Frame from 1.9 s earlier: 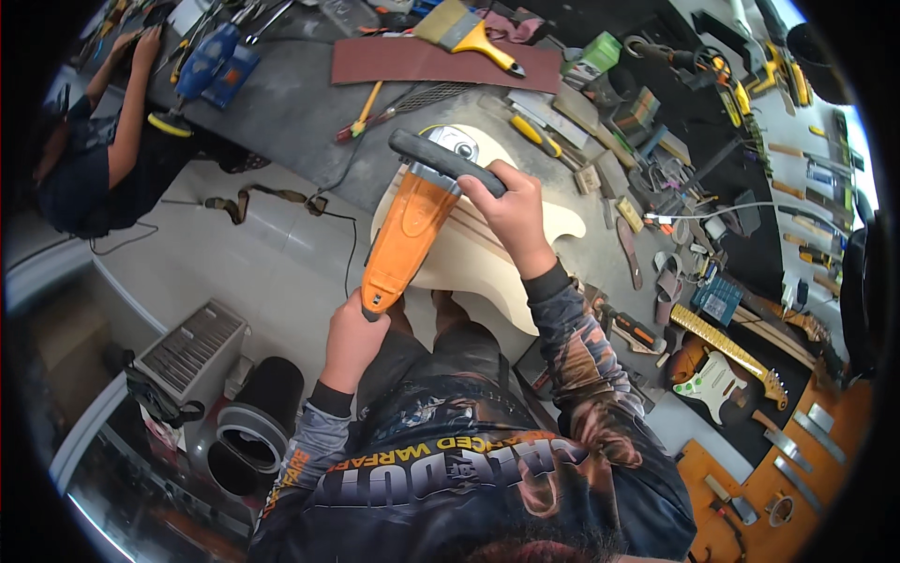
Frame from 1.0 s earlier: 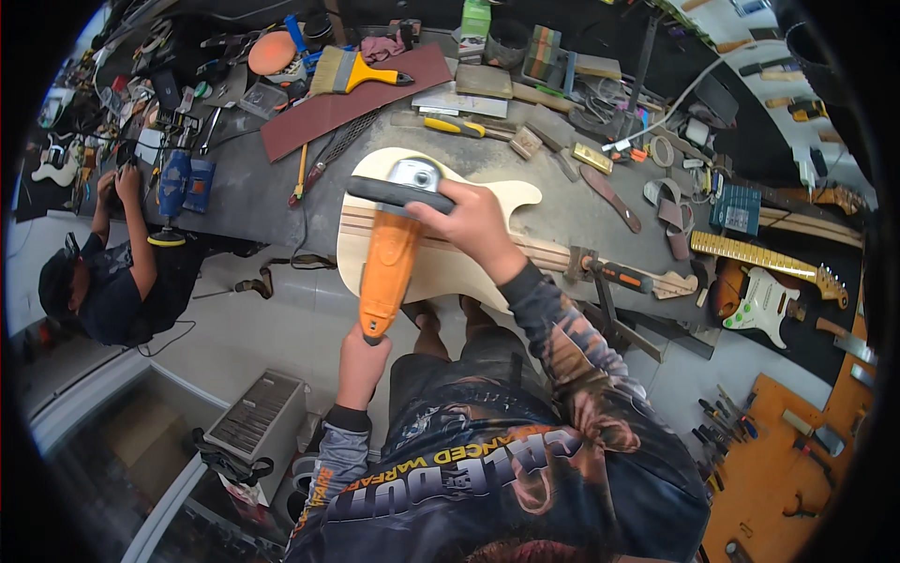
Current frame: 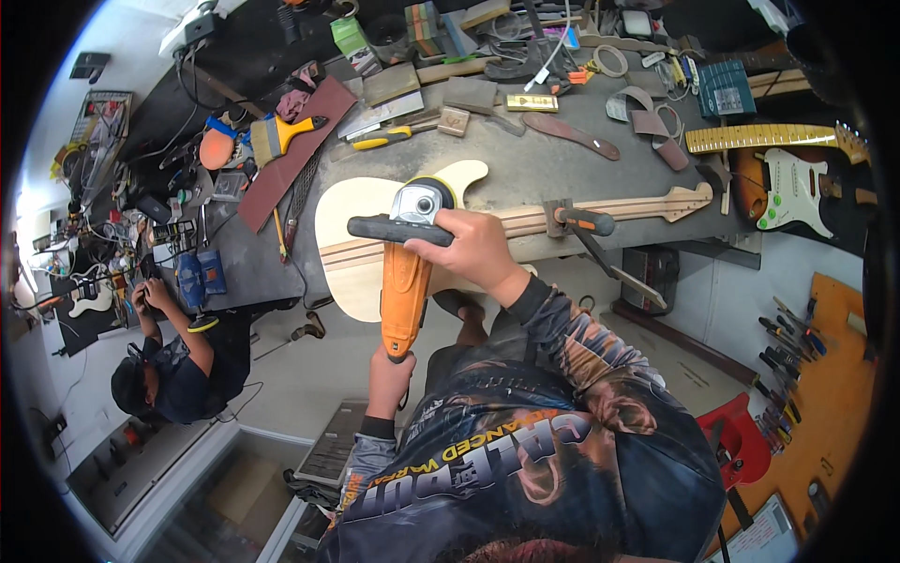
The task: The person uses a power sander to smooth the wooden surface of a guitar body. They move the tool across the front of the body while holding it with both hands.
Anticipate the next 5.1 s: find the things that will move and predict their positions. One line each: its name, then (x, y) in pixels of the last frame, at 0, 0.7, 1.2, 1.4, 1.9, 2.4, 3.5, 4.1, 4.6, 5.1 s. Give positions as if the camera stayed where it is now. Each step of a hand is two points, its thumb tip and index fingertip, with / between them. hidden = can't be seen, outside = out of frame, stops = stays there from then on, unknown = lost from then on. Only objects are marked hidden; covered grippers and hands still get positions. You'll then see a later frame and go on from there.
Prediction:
orange power sander: (406, 267) (396, 260) (419, 242) (419, 238) (370, 286) (401, 271) (435, 237) (371, 287) (425, 288) (396, 295)
left hand: (410, 351)/(405, 345) (405, 346)/(400, 341) (415, 332)/(409, 325) (414, 328)/(408, 321) (394, 364)/(388, 361) (408, 356)/(404, 352) (419, 328)/(414, 317) (393, 364)/(388, 358) (415, 370)/(409, 362) (405, 373)/(400, 370)
right hand: (407, 244)/(443, 234) (392, 231)/(428, 219) (426, 210)/(463, 204) (427, 202)/(465, 197) (355, 261)/(387, 243) (397, 249)/(433, 237) (449, 207)/(483, 206) (357, 262)/(391, 245) (435, 274)/(469, 267) (396, 279)/(430, 265)

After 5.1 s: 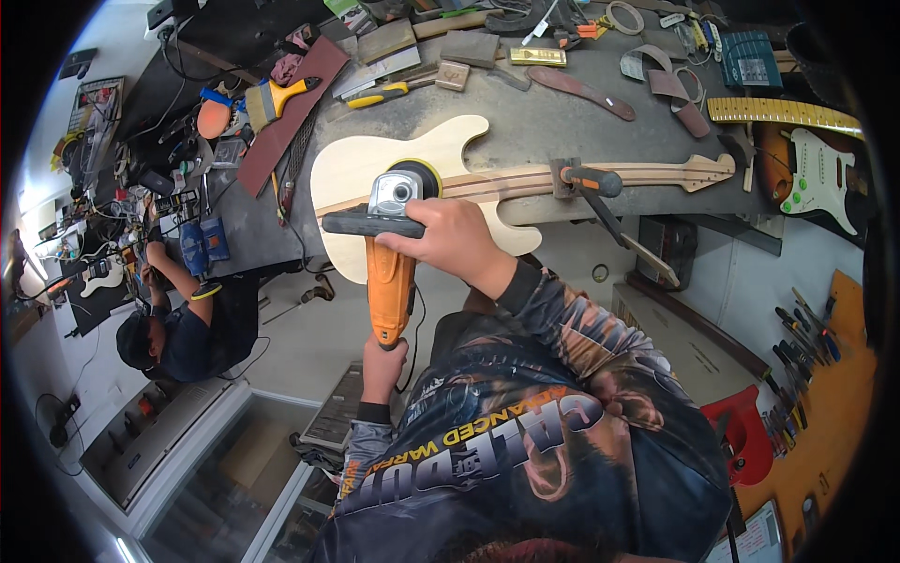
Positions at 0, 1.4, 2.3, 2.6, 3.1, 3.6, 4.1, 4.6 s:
orange power sander: (392, 256) (404, 272) (445, 258) (373, 271) (339, 320) (336, 321) (347, 316) (357, 293)
left hand: (403, 338)/(399, 334) (411, 351)/(406, 343) (418, 337)/(413, 317) (382, 346)/(378, 333) (346, 377)/(343, 366) (342, 376)/(339, 363) (350, 371)/(347, 356) (354, 358)/(352, 341)
right hand: (386, 240)/(424, 225) (400, 259)/(435, 245) (461, 247)/(486, 239) (365, 260)/(398, 247) (327, 326)/(354, 315) (323, 327)/(353, 318) (335, 321)/(369, 312) (346, 295)/(376, 285)

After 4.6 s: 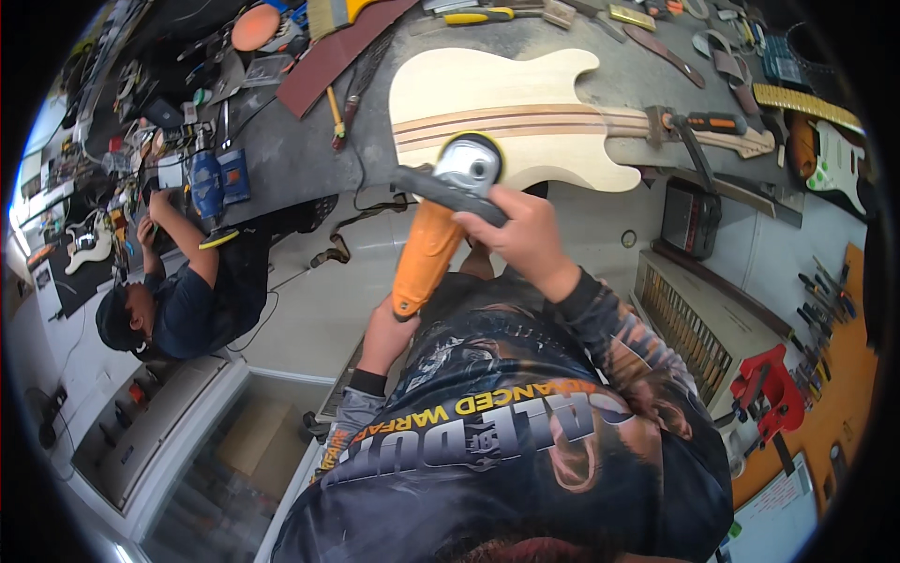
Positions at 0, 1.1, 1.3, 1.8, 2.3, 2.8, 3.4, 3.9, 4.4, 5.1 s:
orange power sander: (437, 227) (429, 222) (410, 210) (468, 198) (441, 164) (458, 200) (466, 168) (452, 170) (441, 154) (527, 145)
left hand: (413, 312)/(408, 293) (431, 309)/(421, 289) (427, 297)/(416, 279) (468, 288)/(456, 276) (470, 259)/(451, 250) (493, 300)/(465, 276) (499, 274)/(469, 250) (495, 275)/(462, 251) (482, 254)/(453, 232) (519, 255)/(498, 225)
right hand: (453, 214)/(486, 208) (433, 201)/(466, 190) (408, 182)/(440, 167) (491, 145)/(518, 144) (444, 99)/(471, 93) (469, 137)/(498, 128) (476, 90)/(498, 86) (458, 91)/(481, 87) (438, 83)/(467, 72) (561, 86)/(583, 89)

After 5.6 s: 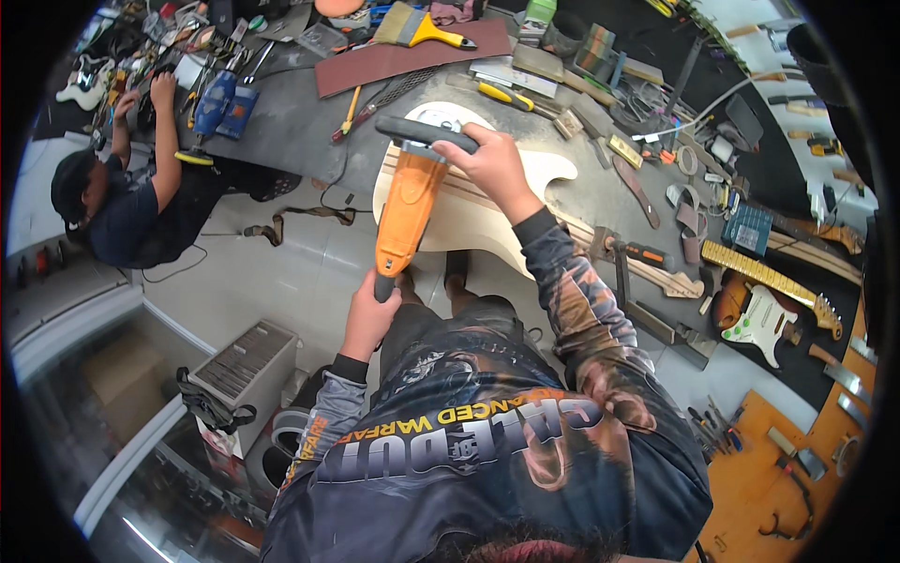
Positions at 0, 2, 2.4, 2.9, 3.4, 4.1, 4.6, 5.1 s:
orange power sander: (412, 191) (420, 201) (442, 204) (487, 202) (512, 206) (409, 185) (393, 176) (469, 200)
left hand: (398, 288)/(389, 267) (386, 297)/(382, 273) (393, 292)/(391, 269) (424, 284)/(422, 254) (443, 281)/(444, 246) (378, 284)/(375, 262) (364, 278)/(362, 256) (413, 291)/(410, 261)
right hand: (436, 143)/(459, 141) (449, 168)/(475, 170) (475, 170)/(497, 175) (530, 175)/(548, 184) (561, 180)/(576, 194) (432, 144)/(462, 150) (412, 133)/(439, 135) (504, 173)/(525, 181)

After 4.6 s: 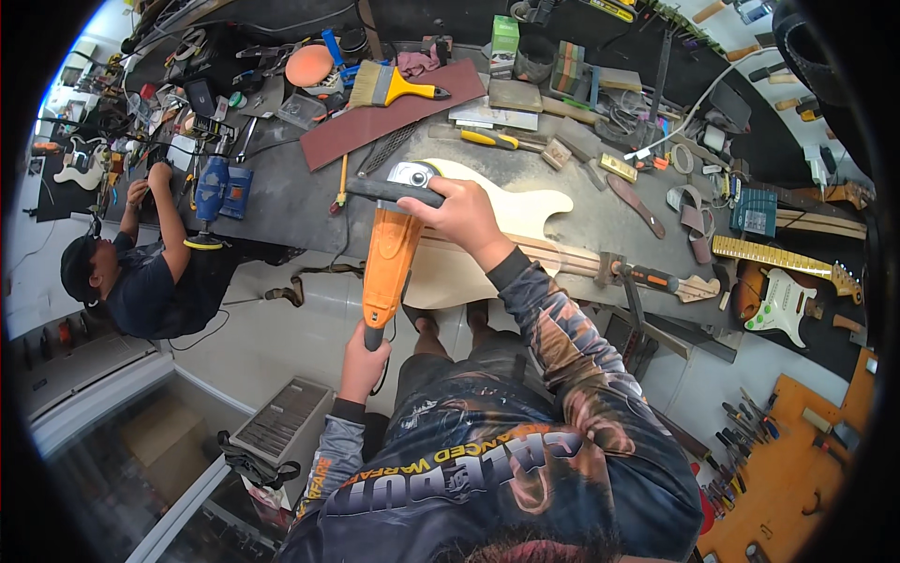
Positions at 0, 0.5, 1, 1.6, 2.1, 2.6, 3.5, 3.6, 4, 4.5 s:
orange power sander: (395, 241) (472, 253) (517, 252) (520, 247) (462, 248) (396, 227) (414, 208) (410, 205) (452, 228) (403, 231)
left hand: (385, 339)/(380, 317) (433, 345)/(426, 316) (466, 341)/(461, 307) (469, 336)/(463, 301) (428, 343)/(422, 316) (384, 326)/(380, 305) (390, 309)/(383, 279) (387, 306)/(380, 276) (414, 323)/(407, 287) (383, 330)/(377, 304)
right hand: (403, 200)/(431, 195) (499, 224)/(522, 225) (554, 226)/(573, 233) (562, 216)/(578, 225) (490, 215)/(514, 217) (404, 185)/(431, 182) (435, 165)/(464, 168) (429, 162)/(457, 163) (488, 188)/(514, 198) (417, 193)/(444, 194)

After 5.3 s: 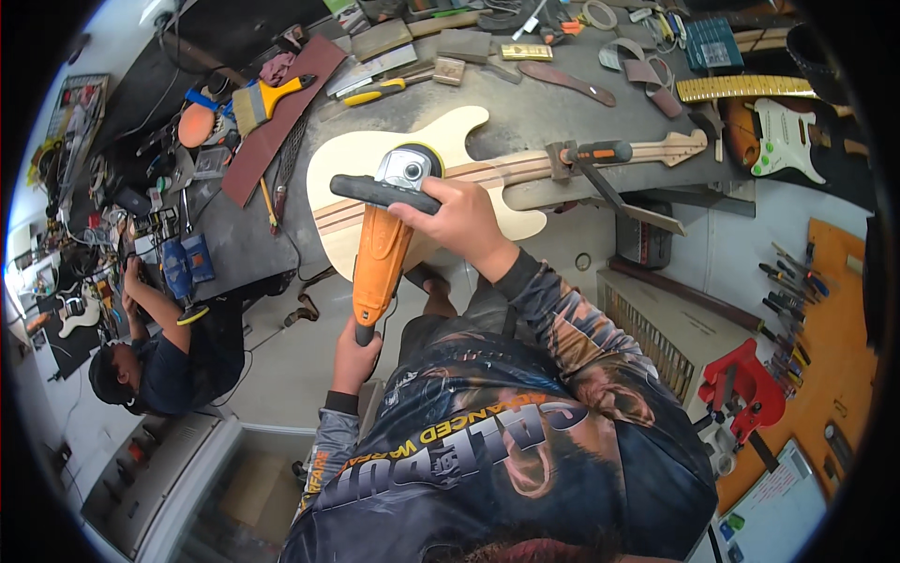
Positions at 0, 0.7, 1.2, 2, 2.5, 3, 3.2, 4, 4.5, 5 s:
orange power sander: (387, 236) (445, 239) (423, 241) (445, 245) (424, 248) (433, 252) (438, 250) (437, 263) (444, 269) (453, 270)
left hand: (376, 332)/(369, 310) (410, 333)/(403, 308) (402, 337)/(394, 314) (411, 341)/(404, 316) (405, 341)/(396, 319) (410, 346)/(402, 323) (411, 344)/(402, 323) (408, 356)/(401, 328) stops
right hand: (392, 207)/(429, 202) (472, 219)/(503, 216) (447, 216)/(480, 210) (469, 224)/(503, 220) (448, 227)/(483, 221) (460, 233)/(493, 228) (464, 230)/(496, 225) (463, 246)/(497, 242) (477, 250)/(502, 245) (485, 258)/(507, 249)

